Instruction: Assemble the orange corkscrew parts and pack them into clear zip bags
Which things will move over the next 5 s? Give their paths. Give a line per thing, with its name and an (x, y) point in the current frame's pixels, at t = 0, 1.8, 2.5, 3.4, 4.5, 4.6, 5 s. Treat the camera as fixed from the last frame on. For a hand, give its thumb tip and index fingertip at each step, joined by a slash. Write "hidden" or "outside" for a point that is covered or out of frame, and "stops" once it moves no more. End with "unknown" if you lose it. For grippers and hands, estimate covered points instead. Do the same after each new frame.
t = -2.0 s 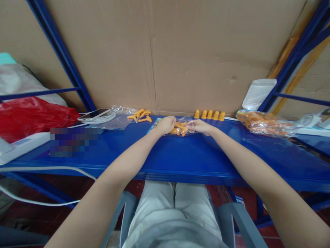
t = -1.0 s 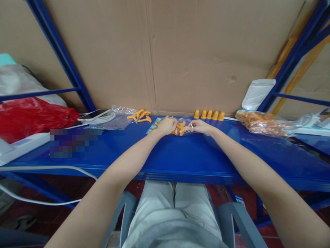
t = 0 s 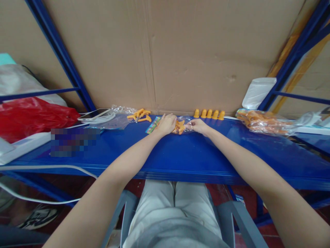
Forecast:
clear zip bag of orange corkscrew parts: (176, 127) (177, 134) (183, 136) stops
left hand: (174, 118)/(177, 121) (170, 125)/(167, 129) (172, 128)/(170, 129) (171, 123)/(170, 120) (168, 123)/(168, 121) stops
right hand: (183, 127)/(186, 127) (195, 121)/(197, 126) (195, 120)/(197, 122) stops

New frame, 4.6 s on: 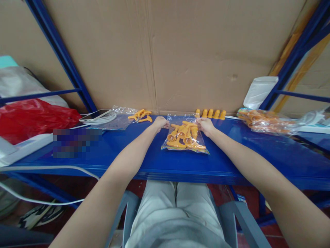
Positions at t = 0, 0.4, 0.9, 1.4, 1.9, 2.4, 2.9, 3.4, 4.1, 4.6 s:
left hand: (169, 123)/(169, 121) (168, 123)/(168, 120) (169, 121)/(168, 119) (170, 119)/(171, 116) (171, 121)/(170, 119) (167, 122)/(170, 121) (164, 121)/(171, 122) (165, 123)/(172, 125) (174, 116)/(179, 117) (186, 122)/(188, 124)
right hand: (196, 120)/(196, 120) (196, 120)/(196, 120) (195, 122)/(196, 121) (195, 121)/(194, 119) (197, 122)/(194, 120) (197, 123)/(196, 123) (200, 124)/(198, 123) (201, 123)/(197, 125) (197, 118)/(194, 118) (190, 124)/(186, 123)

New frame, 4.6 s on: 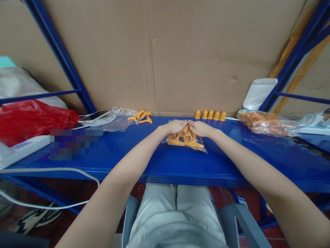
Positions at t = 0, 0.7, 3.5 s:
left hand: (186, 123)/(188, 126) (188, 122)/(188, 125) (180, 121)/(176, 127)
right hand: (190, 126)/(186, 125) (192, 126)/(185, 125) (190, 124)/(196, 132)

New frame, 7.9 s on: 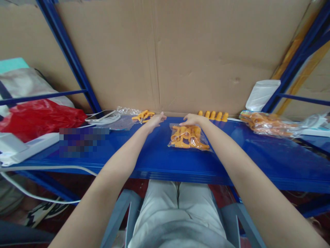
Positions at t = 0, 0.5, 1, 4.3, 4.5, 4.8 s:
clear zip bag of orange corkscrew parts: (188, 137) (188, 139) (194, 129) (264, 113) stops
left hand: (162, 112)/(169, 117) (163, 112)/(169, 119) (171, 121)/(171, 124) (175, 125)/(175, 127) (174, 127)/(173, 125) (166, 125)/(163, 121)
right hand: (180, 124)/(183, 121) (182, 125)/(184, 127) (207, 120)/(201, 119) (265, 109)/(274, 108) (244, 108)/(251, 105) (220, 118)/(221, 121)

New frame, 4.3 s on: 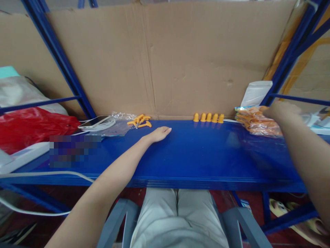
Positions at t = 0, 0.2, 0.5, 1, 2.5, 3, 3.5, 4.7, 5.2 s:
left hand: (172, 129)/(171, 131) (170, 131)/(170, 129) (162, 129)/(160, 125) (157, 126)/(155, 125) (166, 126)/(164, 123) (165, 128)/(162, 120) (152, 109)/(150, 105) (157, 108)/(158, 108) (155, 110)/(156, 111)
right hand: (259, 109)/(268, 108) (238, 109)/(245, 106) (216, 120)/(217, 123) (209, 130)/(210, 130) (208, 130)/(209, 130) (209, 130)/(209, 130) (208, 130)/(209, 130) (162, 131)/(156, 124) (151, 132)/(150, 124)

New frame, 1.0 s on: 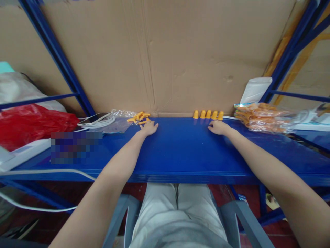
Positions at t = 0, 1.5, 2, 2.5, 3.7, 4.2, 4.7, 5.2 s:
orange T-handle corkscrew: hidden hidden hidden hidden (154, 109) (153, 107) (158, 113) (166, 115)
left hand: (157, 123)/(154, 122) (166, 123)/(163, 120) (164, 125)/(161, 117) (151, 106)/(149, 102) (157, 105)/(158, 105) (154, 107)/(156, 108) (160, 107)/(161, 109) (151, 127)/(153, 127)
right hand: (209, 127)/(209, 127) (207, 127)/(208, 127) (208, 127)/(208, 127) (208, 127)/(208, 127) (162, 128)/(156, 121) (151, 129)/(150, 121) (154, 119)/(155, 115) (160, 118)/(159, 119)

